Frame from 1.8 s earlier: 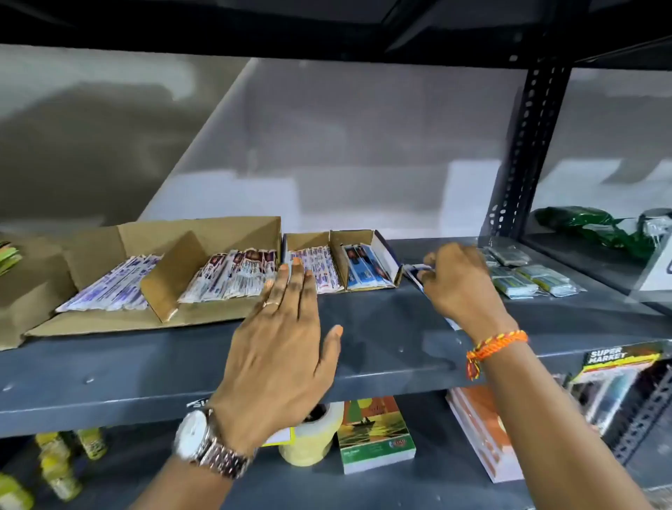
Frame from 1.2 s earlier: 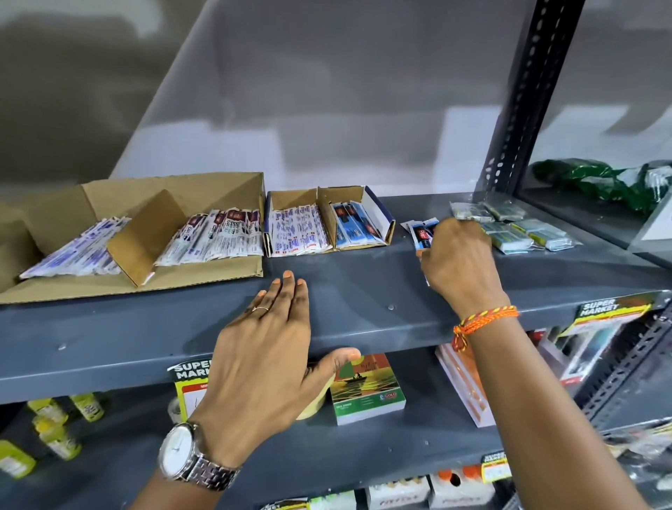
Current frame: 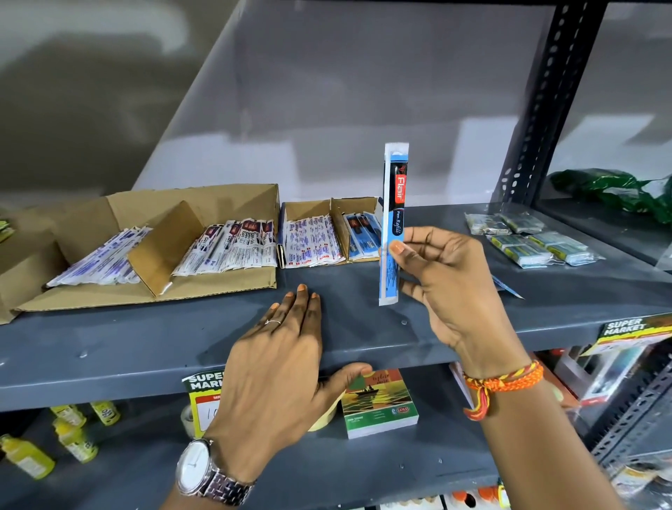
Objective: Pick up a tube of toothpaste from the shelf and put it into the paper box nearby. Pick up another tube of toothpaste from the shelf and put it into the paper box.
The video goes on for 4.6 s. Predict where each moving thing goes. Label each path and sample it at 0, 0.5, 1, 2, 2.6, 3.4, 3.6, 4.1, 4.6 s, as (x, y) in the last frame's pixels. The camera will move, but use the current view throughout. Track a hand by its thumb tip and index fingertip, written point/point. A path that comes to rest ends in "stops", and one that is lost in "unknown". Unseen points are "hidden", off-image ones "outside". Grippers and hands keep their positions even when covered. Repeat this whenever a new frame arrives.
blue Flair packet: (394, 223) (393, 194) (357, 225) (366, 235) hidden hidden hidden hidden hidden
blue Flair packet: (504, 286) hidden hidden hidden (443, 236) (385, 205) (379, 200) (357, 228) (371, 234)
left hand: (363, 355)/(303, 307) (357, 346)/(300, 310) (351, 337)/(299, 309) (353, 339)/(300, 307) stops
right hand: (392, 247)/(390, 240) (393, 209)/(398, 202) (358, 221)/(362, 213) (473, 252)/(490, 243) (441, 223)/(445, 223) (386, 205)/(390, 196) (379, 194)/(379, 185) (363, 222)/(365, 212) (380, 197)/(386, 183)

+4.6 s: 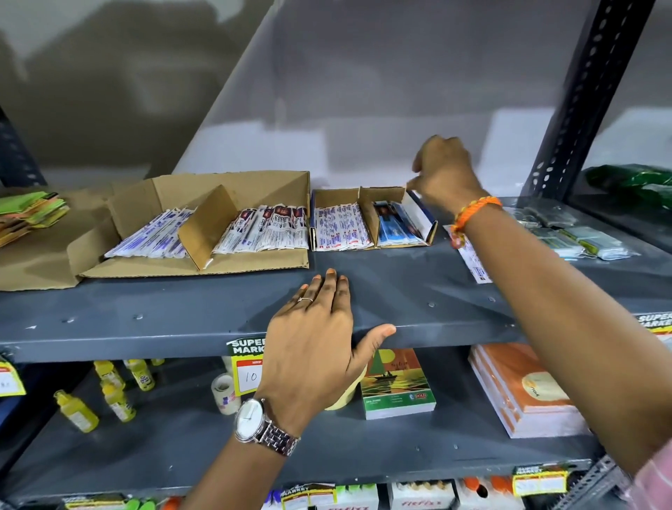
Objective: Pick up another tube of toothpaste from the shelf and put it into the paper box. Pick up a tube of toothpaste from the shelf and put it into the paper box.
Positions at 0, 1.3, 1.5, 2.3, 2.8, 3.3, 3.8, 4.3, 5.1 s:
slim white packet with purple print: (471, 258) (468, 240) (447, 214) (337, 218) hidden hidden hidden hidden hidden
slim white packet with blue and red top: (481, 261) (481, 261) (481, 261) (481, 261) (481, 261) (469, 245) (457, 229) (407, 212) (304, 213)
left hand: (386, 318)/(335, 286) (384, 318)/(332, 286) (383, 318)/(331, 286) (345, 316)/(297, 286) (345, 317)/(297, 289) (345, 316)/(295, 289) (344, 316)/(294, 289) (344, 319)/(296, 289) (299, 316)/(248, 288)
right hand: (411, 186)/(417, 172) (477, 239)/(476, 241) (450, 228)/(452, 229) (351, 213)/(351, 202) (342, 220)/(341, 206) (475, 222)/(490, 217) (476, 236)/(490, 237) (397, 230)/(400, 225) (327, 225)/(334, 207)

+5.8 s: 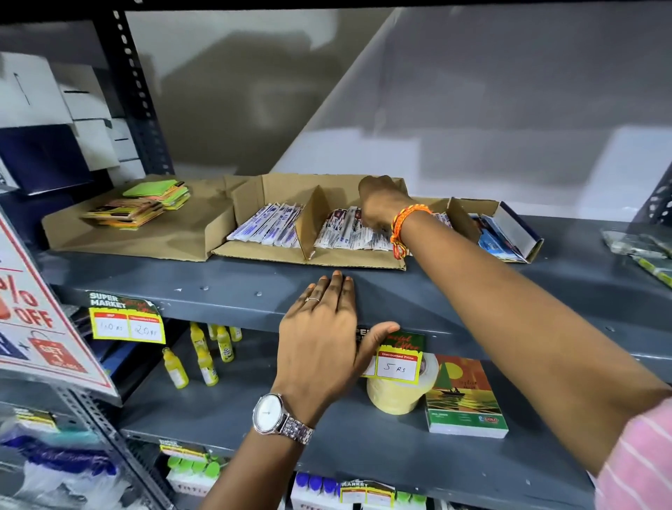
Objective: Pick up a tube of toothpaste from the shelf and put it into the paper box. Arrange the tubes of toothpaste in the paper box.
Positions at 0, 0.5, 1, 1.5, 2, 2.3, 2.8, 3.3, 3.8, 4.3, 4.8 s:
left hand: (388, 314)/(337, 286) (388, 314)/(337, 285) (384, 314)/(335, 282) (349, 312)/(304, 284) (348, 311)/(304, 284) (349, 312)/(304, 284) (349, 314)/(304, 285) (349, 314)/(306, 285) (348, 315)/(305, 287) (410, 318)/(371, 290) (411, 318)/(373, 289)
right hand: (379, 219)/(368, 208) (383, 219)/(373, 216) (357, 227)/(338, 233) (358, 234)/(350, 231) (359, 219)/(350, 222) (359, 220)/(347, 220) (380, 219)/(367, 220) (341, 242)/(365, 224) (355, 255)/(380, 272) (438, 269)/(442, 272) (432, 271)/(430, 260)

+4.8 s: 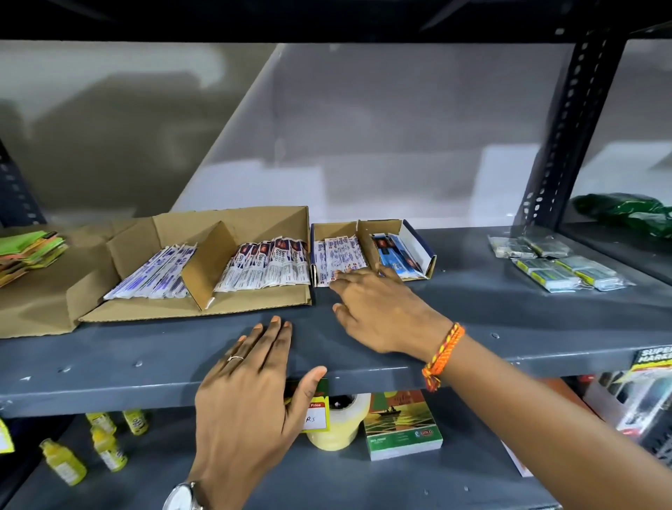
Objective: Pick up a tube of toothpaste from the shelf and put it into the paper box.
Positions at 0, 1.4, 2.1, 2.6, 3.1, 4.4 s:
blue Flair packet: hidden hidden (400, 182) (402, 239) (410, 254) hidden
right hand: (334, 303)/(336, 290) (408, 228)/(421, 220) (395, 176)/(399, 173) (389, 236)/(398, 197) (404, 234)/(399, 218) (391, 264)/(397, 273)

